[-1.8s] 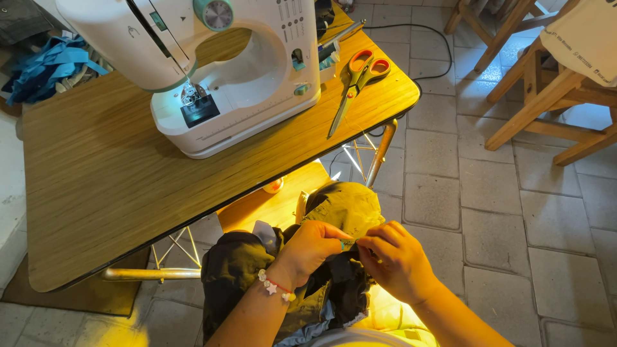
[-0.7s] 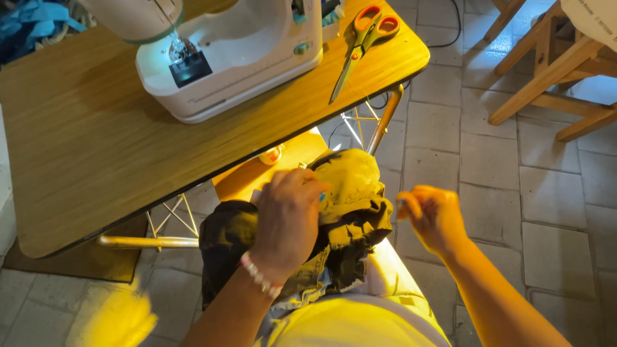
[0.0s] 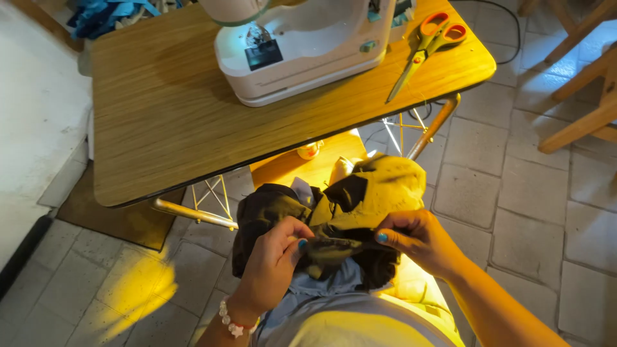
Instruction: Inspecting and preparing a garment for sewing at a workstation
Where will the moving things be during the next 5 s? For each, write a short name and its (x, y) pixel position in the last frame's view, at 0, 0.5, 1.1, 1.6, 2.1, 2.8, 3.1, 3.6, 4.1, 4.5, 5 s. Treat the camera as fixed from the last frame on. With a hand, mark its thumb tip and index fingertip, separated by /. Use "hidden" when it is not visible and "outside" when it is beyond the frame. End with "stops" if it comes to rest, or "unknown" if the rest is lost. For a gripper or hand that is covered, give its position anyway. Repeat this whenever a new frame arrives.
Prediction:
dark gray garment: (333, 229) (326, 231) (318, 233) (313, 231) (319, 230) (299, 243) (289, 248) (295, 246) (299, 246) (314, 236) (316, 236)
left hand: (303, 245)/(310, 245) (322, 270)/(307, 220) (286, 222)/(286, 241) (298, 235)/(299, 241) (269, 262)/(273, 256) (270, 271)/(274, 269) (276, 273)/(276, 270) (281, 264)/(283, 280) (279, 264)/(278, 282) (275, 262)/(280, 265) (121, 261)/(132, 244)
right hand: (377, 233)/(382, 243) (364, 234)/(358, 228) (335, 255)/(327, 238) (313, 248)/(319, 251) (378, 192)/(376, 198) (369, 202)/(365, 190) (288, 268)/(281, 261) (285, 268)/(285, 262) (379, 200)/(374, 196) (435, 187)/(430, 179) (359, 231)/(354, 211)

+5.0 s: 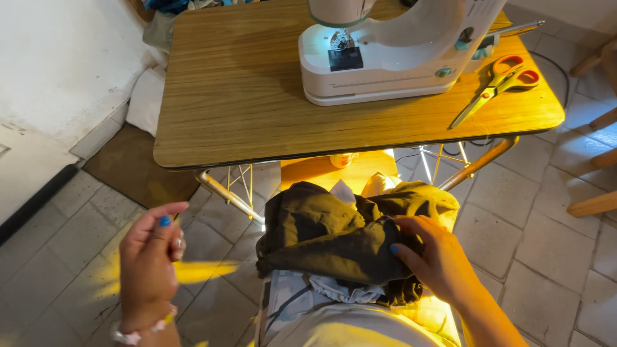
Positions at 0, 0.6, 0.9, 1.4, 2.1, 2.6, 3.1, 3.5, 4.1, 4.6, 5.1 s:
left hand: (171, 221)/(183, 208) (323, 261)/(318, 244) (322, 242)/(326, 250) (314, 237)/(319, 252) (351, 235)/(340, 250) (353, 245)/(349, 248) (349, 248)/(355, 247) (349, 253)/(356, 248) (351, 256)/(358, 249) (349, 256)/(354, 246) (368, 243)/(375, 237)
right hand: (397, 246)/(395, 226) (410, 223)/(407, 225) (408, 230)/(405, 228) (403, 227)/(400, 230) (406, 231)/(403, 232) (408, 229)/(404, 229) (359, 249)/(357, 243) (390, 237)/(412, 258) (395, 232)/(409, 248) (405, 227)/(404, 241) (392, 236)/(392, 234)

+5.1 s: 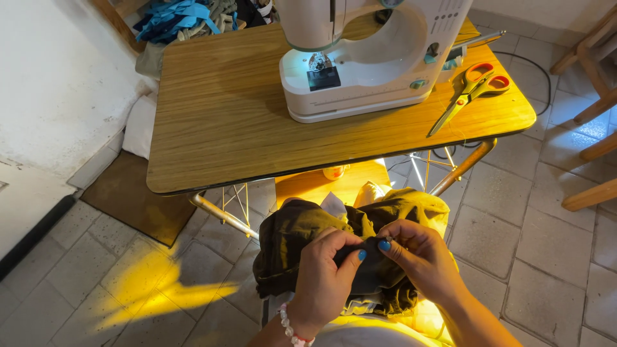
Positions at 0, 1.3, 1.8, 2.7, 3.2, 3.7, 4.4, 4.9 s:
left hand: (357, 253)/(362, 246) (361, 256)/(365, 247) (355, 257)/(362, 249) (366, 239)/(361, 250) (368, 240)/(371, 244) (373, 248)/(377, 254) (370, 246)/(368, 258) (364, 243)/(360, 260)
right hand: (381, 244)/(380, 242) (369, 250)/(366, 244) (393, 244)/(393, 245) (382, 250)/(381, 247) (391, 246)/(390, 242) (387, 244)/(389, 245) (379, 247)/(380, 247) (405, 241)/(401, 241)

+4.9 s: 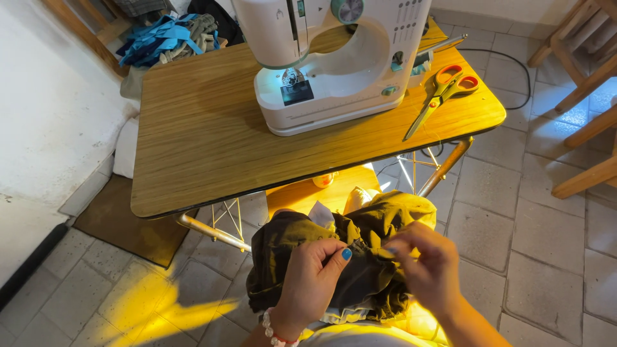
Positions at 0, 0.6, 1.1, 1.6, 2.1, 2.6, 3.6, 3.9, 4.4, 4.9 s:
dark gray garment: (345, 254) (347, 256) (349, 253) (348, 252) (346, 252) (348, 253) (349, 249) (359, 247) (370, 243) (365, 241)
left hand: (349, 250)/(347, 268) (344, 253)/(345, 264) (349, 254)/(354, 258) (353, 257)/(346, 270) (342, 249)/(342, 264) (345, 246)/(342, 263) (313, 228)/(317, 235) (329, 225)/(332, 232) (360, 241)/(355, 229) (379, 251)/(356, 262)
right hand: (389, 244)/(385, 245) (411, 225)/(414, 223) (361, 251)/(358, 250) (366, 251)/(366, 252) (376, 245)/(374, 247) (368, 254)/(365, 255) (427, 240)/(421, 259) (418, 279)/(420, 263) (456, 233)/(453, 236) (347, 189)/(340, 170)

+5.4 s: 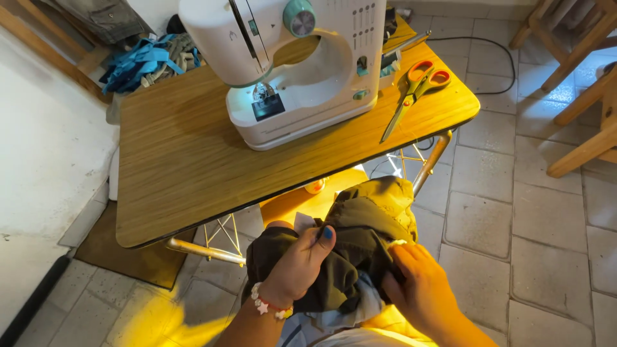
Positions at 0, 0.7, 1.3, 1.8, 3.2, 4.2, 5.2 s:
dark gray garment: (342, 246) (346, 270) (336, 271) (353, 265) (341, 265) (318, 260) (324, 248)
left hand: (330, 231)/(324, 250) (310, 303)/(307, 300) (293, 281)/(298, 277) (369, 251)/(353, 245) (311, 315)/(315, 327) (318, 314)/(328, 297) (338, 280)/(345, 274)
right hand: (388, 280)/(393, 269) (442, 291)/(433, 293) (366, 256)/(360, 242) (402, 222)/(393, 221) (361, 203)/(369, 205) (325, 295)/(322, 291) (347, 261)/(342, 268)

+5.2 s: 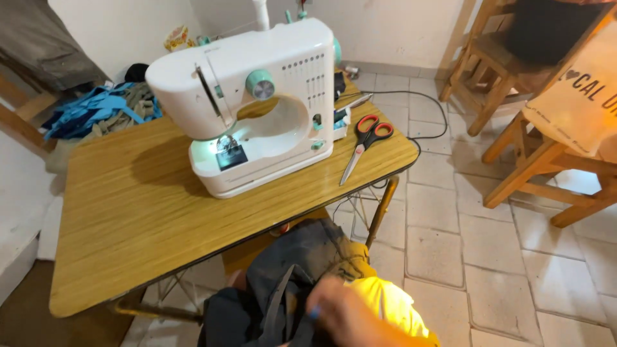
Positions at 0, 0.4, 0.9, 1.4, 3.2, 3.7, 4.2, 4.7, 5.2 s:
dark gray garment: (294, 289) (290, 308) (279, 304) (286, 306) (304, 271) (306, 269) (305, 271) (306, 289) (318, 281)
left hand: (310, 322)/(316, 315) (303, 342)/(317, 314) outside/(316, 326) (294, 339)/(303, 306) unknown
right hand: (318, 301)/(314, 308) (319, 303)/(316, 297) (311, 314)/(309, 307) (312, 307)/(308, 302) (312, 324)/(310, 320) (309, 313)/(318, 321) (311, 298)/(313, 293) (371, 342)/(367, 319) (380, 310)/(392, 300)

